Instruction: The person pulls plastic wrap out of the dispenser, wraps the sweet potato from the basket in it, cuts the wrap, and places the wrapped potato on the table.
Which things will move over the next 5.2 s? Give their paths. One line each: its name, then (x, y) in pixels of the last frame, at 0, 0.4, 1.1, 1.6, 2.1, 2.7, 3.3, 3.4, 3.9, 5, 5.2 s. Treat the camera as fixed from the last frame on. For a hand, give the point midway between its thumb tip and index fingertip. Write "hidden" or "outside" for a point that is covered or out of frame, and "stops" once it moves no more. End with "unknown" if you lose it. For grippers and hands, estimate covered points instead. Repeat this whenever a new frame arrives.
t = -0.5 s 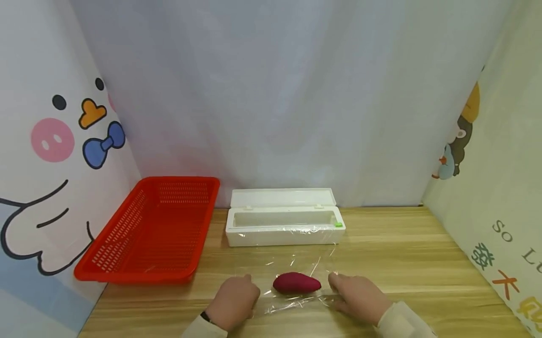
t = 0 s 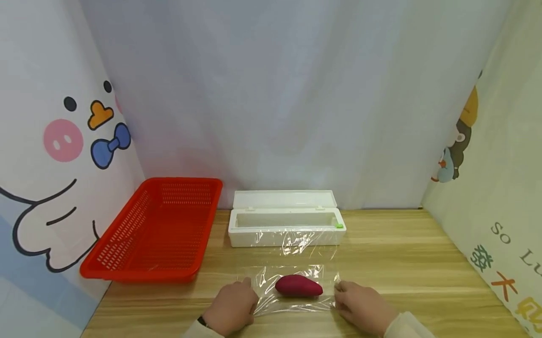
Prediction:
purple sweet potato: (298, 286) (296, 283) (297, 258) (297, 248) (300, 247) (299, 244) stops
clear plastic wrap sheet: (293, 275) (292, 270) (293, 256) (290, 254) (293, 250) (292, 243) (289, 246) (289, 247) (288, 248) stops
left hand: (246, 307) (245, 295) (249, 264) (243, 259) (246, 253) (249, 229) (242, 228) (241, 227) (235, 222) stops
right hand: (332, 302) (335, 295) (336, 269) (331, 266) (336, 253) (328, 231) (325, 232) (325, 232) (331, 224) (333, 220) (328, 220)

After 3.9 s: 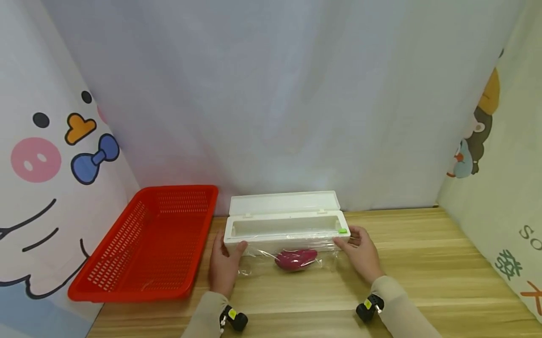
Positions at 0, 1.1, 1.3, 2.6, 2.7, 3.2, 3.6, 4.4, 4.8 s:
clear plastic wrap sheet: (289, 256) (286, 258) (286, 258) (286, 257) (286, 256) (286, 257) (296, 255) (264, 261) (265, 261)
left hand: (232, 230) (232, 229) (232, 229) (234, 228) (234, 228) (234, 226) (271, 219) (334, 231) (335, 230)

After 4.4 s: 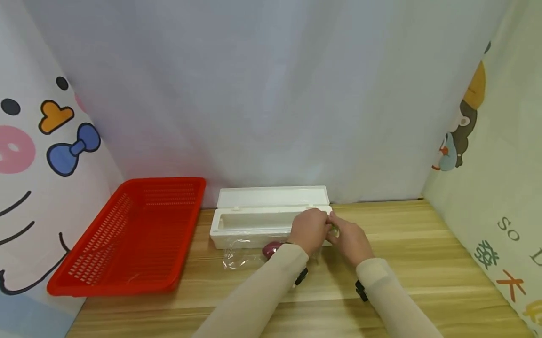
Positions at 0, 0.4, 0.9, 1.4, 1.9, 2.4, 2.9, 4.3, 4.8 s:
left hand: (322, 223) (323, 223) (323, 223) (324, 223) (319, 223) (309, 226) stops

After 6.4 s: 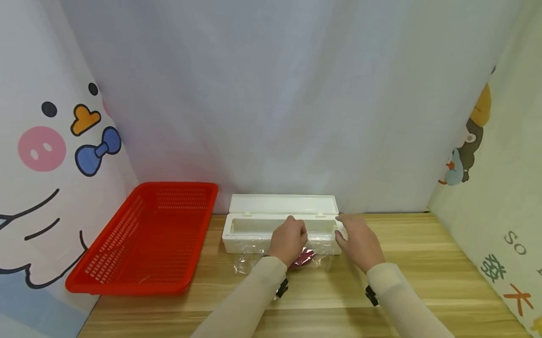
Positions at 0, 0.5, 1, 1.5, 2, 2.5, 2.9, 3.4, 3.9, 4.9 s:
clear plastic wrap sheet: (257, 258) (257, 258) (257, 258) (258, 258) (258, 258) (259, 259) (259, 258) (300, 253) stops
right hand: (328, 223) (318, 238) stops

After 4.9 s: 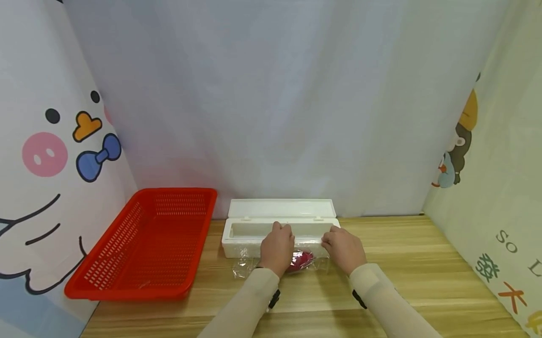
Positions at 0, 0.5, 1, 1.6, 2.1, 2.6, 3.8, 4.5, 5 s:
clear plastic wrap sheet: (299, 256) (299, 255) (299, 256) (298, 256) (294, 256) (291, 256) (291, 257) (288, 256) (286, 257)
left hand: (288, 234) (288, 235) (288, 234) (285, 234) (280, 234) (279, 235) (277, 235) (272, 234) (268, 235)

